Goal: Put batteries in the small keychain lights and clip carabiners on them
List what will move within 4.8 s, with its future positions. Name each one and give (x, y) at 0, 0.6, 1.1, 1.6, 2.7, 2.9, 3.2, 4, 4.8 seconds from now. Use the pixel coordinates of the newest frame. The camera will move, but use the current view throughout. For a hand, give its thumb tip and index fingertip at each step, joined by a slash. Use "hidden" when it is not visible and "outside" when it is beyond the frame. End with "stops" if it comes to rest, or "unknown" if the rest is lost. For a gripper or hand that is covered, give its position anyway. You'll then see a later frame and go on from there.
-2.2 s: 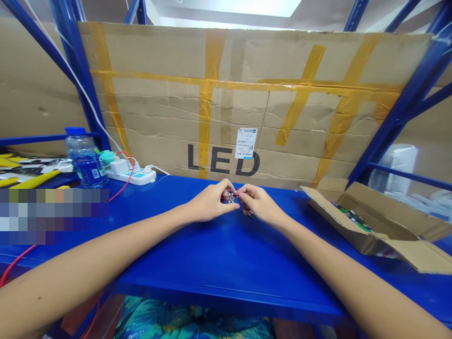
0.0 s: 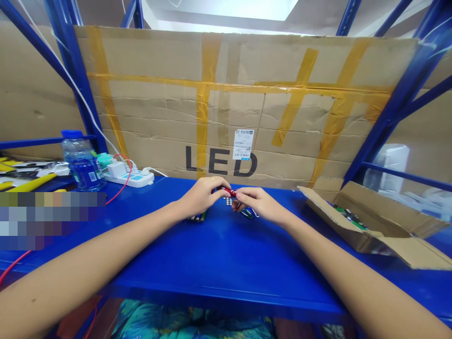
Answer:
left hand: (229, 192)/(231, 192) (211, 160)/(230, 177) (208, 160)/(227, 177) (208, 162)/(227, 178) (209, 162)/(227, 178) (209, 161)/(227, 178) (209, 161)/(227, 179) (209, 161)/(227, 178) (236, 195)/(234, 198)

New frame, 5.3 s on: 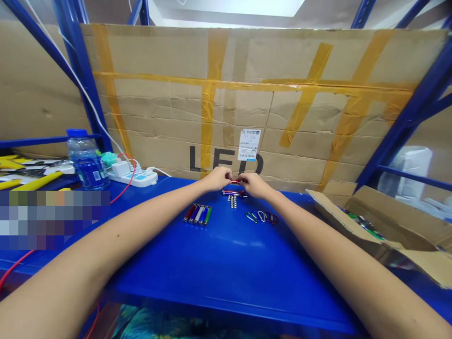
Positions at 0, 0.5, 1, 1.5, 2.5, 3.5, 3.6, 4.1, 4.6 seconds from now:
red keychain light: (236, 182) (231, 187) (230, 188) stops
green keychain light: (208, 216) (208, 216) (208, 216) (208, 216) hidden (250, 197) (250, 197) (242, 201) (243, 203)
left hand: (228, 181)/(231, 182) (223, 188)/(227, 189) (224, 188)/(228, 190) (215, 193)/(216, 195) (215, 205)/(214, 209) (222, 208)/(237, 209) (223, 208)/(237, 209) (224, 209)/(230, 212) (219, 205)/(220, 208)
right hand: (242, 182)/(235, 183) (237, 186)/(234, 191) (237, 187)/(233, 191) (227, 205)/(219, 206) (208, 221)/(210, 224) (254, 204)/(252, 198) (254, 203)/(252, 198) (247, 206)/(242, 203) (242, 210)/(240, 204)

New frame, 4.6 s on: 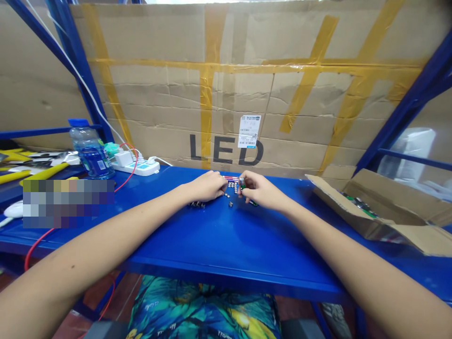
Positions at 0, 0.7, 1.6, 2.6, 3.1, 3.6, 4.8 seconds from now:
green keychain light: (243, 185) (243, 182) (243, 185) (240, 182) (239, 181) (243, 185) (225, 172)
left hand: (220, 190)/(221, 192) (237, 186)/(240, 185) (225, 191)/(226, 193) (236, 182)/(240, 182) (233, 180)/(238, 177) (227, 197)/(230, 201) (231, 176)/(231, 174)
right hand: (242, 192)/(240, 187) (241, 189)/(238, 185) (244, 188)/(240, 186) (239, 191)/(236, 186) (239, 189)/(238, 184) (242, 191)/(238, 189) (230, 196)/(236, 192)

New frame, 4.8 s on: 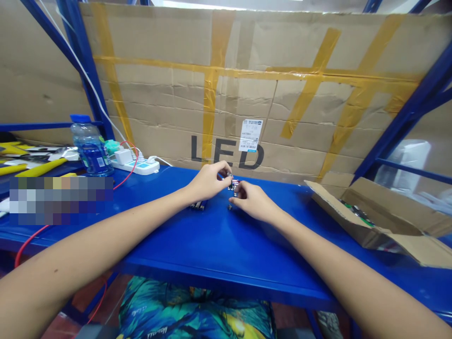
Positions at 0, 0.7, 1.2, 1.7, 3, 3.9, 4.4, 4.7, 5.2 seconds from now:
green keychain light: (225, 174) (232, 182) (230, 185) (232, 185) (238, 190) stops
small metal end cap: (230, 207) (239, 181) (238, 185) (238, 186) hidden hidden hidden hidden (241, 187)
left hand: (231, 178)/(232, 177) (234, 185)/(240, 184) (238, 188)/(239, 188) (237, 189)/(239, 191) (234, 192)/(235, 194) (239, 192)/(238, 194) (237, 191)/(235, 194) (238, 191)/(238, 192) (236, 189)/(236, 196)
right hand: (230, 199)/(235, 195) (239, 182)/(241, 183) (235, 185)/(241, 186) (235, 188)/(240, 191) (238, 190)/(245, 193) (237, 191)/(245, 193) (238, 191)/(247, 193) (239, 189)/(247, 192) (240, 187)/(245, 191)

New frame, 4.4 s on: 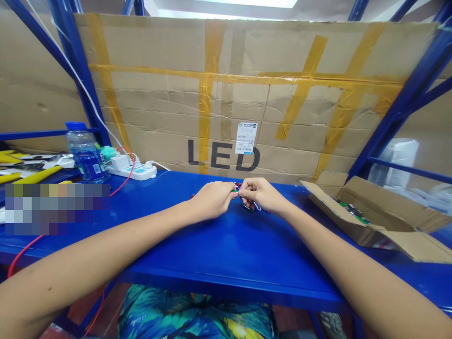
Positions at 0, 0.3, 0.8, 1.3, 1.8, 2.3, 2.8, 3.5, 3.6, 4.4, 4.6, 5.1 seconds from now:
left hand: (234, 194)/(233, 197) (236, 194)/(235, 195) (234, 192)/(234, 199) (236, 193)/(236, 194) (236, 193)/(235, 196) (229, 191)/(235, 193) (232, 188)/(231, 194) (232, 187)/(233, 192) (235, 189)/(235, 191) (234, 189)/(232, 192) (232, 189)/(233, 191) (234, 185)/(236, 189)
right hand: (235, 194)/(244, 196) (237, 192)/(245, 195) (237, 190)/(242, 193) (236, 189)/(241, 192) (236, 191)/(242, 194) (237, 193)/(247, 195) (235, 186)/(241, 189) (237, 190)/(244, 191) (237, 187)/(245, 190) (235, 186)/(245, 191) (236, 185)/(248, 191) (236, 181)/(245, 186)

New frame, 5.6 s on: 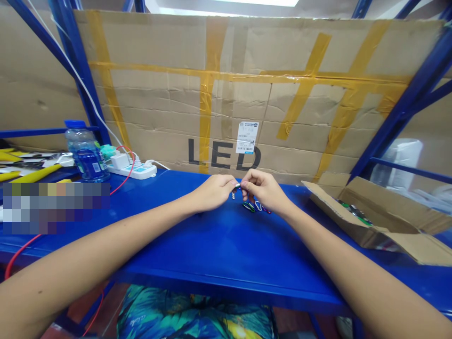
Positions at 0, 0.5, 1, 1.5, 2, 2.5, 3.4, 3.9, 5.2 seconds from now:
green keychain light: (235, 186) (227, 193) (223, 193) (235, 191) (238, 189) (236, 187) (235, 191) (236, 189) (231, 183)
left hand: (236, 181)/(236, 192) (240, 185)/(238, 193) (237, 188)/(237, 195) (239, 193)/(232, 201) (238, 192)/(236, 196) (235, 190)/(233, 192) (235, 195)/(236, 196) (234, 192)/(233, 194) (233, 187)/(231, 189)
right hand: (238, 183)/(244, 186) (238, 186)/(242, 190) (240, 188)/(241, 190) (240, 192)/(244, 195) (238, 192)/(247, 192) (237, 189)/(242, 189) (240, 191)/(243, 200) (240, 188)/(241, 197) (237, 184)/(243, 188)

